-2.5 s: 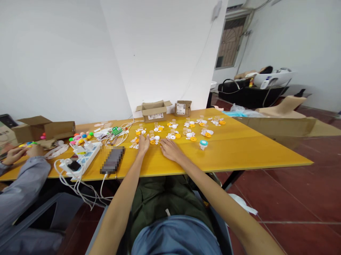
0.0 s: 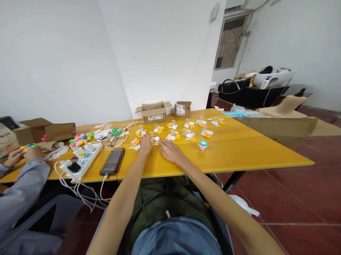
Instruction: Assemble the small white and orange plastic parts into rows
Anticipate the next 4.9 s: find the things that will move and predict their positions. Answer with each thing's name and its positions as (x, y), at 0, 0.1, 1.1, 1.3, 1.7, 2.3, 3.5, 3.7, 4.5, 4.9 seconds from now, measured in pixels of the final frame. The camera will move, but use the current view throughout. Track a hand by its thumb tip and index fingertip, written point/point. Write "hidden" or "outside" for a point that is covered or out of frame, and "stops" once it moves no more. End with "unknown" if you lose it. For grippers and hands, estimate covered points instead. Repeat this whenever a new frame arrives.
teal and white round toy base: (203, 144) (203, 144) (203, 144) (203, 144) (203, 144) (203, 144) hidden hidden hidden (171, 150)
right hand: (160, 148)/(157, 147) (160, 148)/(157, 147) (161, 148)/(157, 147) (161, 148)/(158, 148) (161, 148)/(158, 148) (161, 148)/(157, 148) (187, 145)/(183, 140) (194, 145)/(192, 140) (185, 148)/(177, 145) (172, 152)/(163, 148)

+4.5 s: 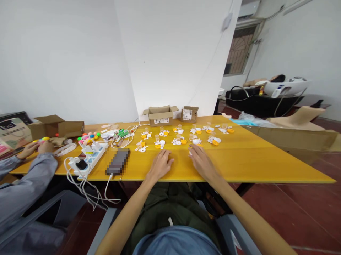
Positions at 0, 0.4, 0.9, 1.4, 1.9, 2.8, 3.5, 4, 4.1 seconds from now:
left hand: (171, 160)/(172, 155) (174, 161)/(178, 157) (178, 159)/(178, 155) (179, 157)/(178, 155) (178, 153)/(178, 155) (175, 149)/(175, 154) (177, 150)/(175, 155) (178, 152)/(174, 157) (179, 153)/(175, 155)
right hand: (191, 154)/(183, 149) (177, 157)/(168, 151) (176, 153)/(174, 152) (177, 154)/(177, 153) (177, 157)/(178, 153) (176, 159)/(177, 154) (174, 161)/(175, 157) stops

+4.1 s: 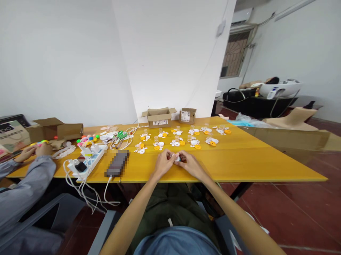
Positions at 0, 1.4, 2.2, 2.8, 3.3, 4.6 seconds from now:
teal and white round toy base: (178, 159) (173, 152) hidden hidden (171, 153) (169, 154)
clear plastic cap: (175, 157) (171, 150) (170, 149) (170, 149) (168, 150) (169, 145)
left hand: (178, 154)/(174, 157) (170, 150)/(168, 149) (172, 151)/(172, 148) (172, 150)/(171, 148) (170, 147)/(167, 149) (170, 148)/(171, 144)
right hand: (174, 162)/(174, 159) (169, 156)/(170, 153) (169, 156)/(169, 153) (169, 156)/(168, 153) (167, 157)/(167, 154) (169, 147)/(172, 148)

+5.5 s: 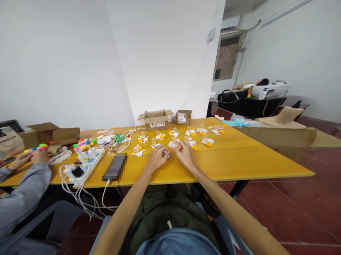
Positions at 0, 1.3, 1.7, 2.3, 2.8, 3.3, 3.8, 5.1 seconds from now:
clear plastic cap: (178, 147) hidden hidden hidden (223, 147) stops

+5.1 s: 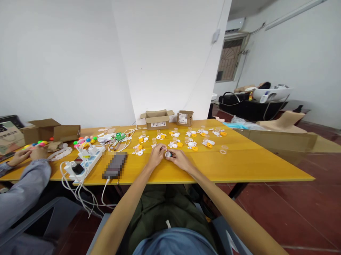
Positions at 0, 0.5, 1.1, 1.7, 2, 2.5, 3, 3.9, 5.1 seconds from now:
left hand: (165, 148)/(167, 150) (165, 148)/(168, 148) (170, 150)/(170, 147) (172, 150)/(171, 149) (172, 150)/(171, 149) (172, 151)/(171, 150) (169, 150)/(171, 148) (172, 151)/(171, 148) (171, 148)/(171, 151)
right hand: (166, 159)/(163, 156) (163, 156)/(162, 152) (168, 149)/(169, 151) (169, 149)/(170, 151) (168, 147)/(169, 153) (168, 147)/(172, 155) (169, 145)/(171, 155) (169, 146)/(170, 154) (172, 151)/(171, 151)

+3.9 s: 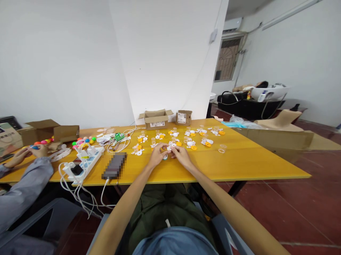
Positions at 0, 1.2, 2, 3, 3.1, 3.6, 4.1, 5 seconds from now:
left hand: (171, 150)/(170, 148) (170, 148)/(170, 150) (171, 149)/(172, 150) (170, 148)/(171, 150) (170, 149)/(171, 150) (171, 152)/(174, 153) (171, 152)/(173, 152) (166, 159)/(167, 155)
right hand: (168, 146)/(169, 153) (171, 150)/(170, 150) (171, 150)/(171, 154) (176, 148)/(174, 151) (176, 150)/(174, 152) (176, 153)/(174, 153) (172, 151)/(171, 154) (177, 152)/(175, 154)

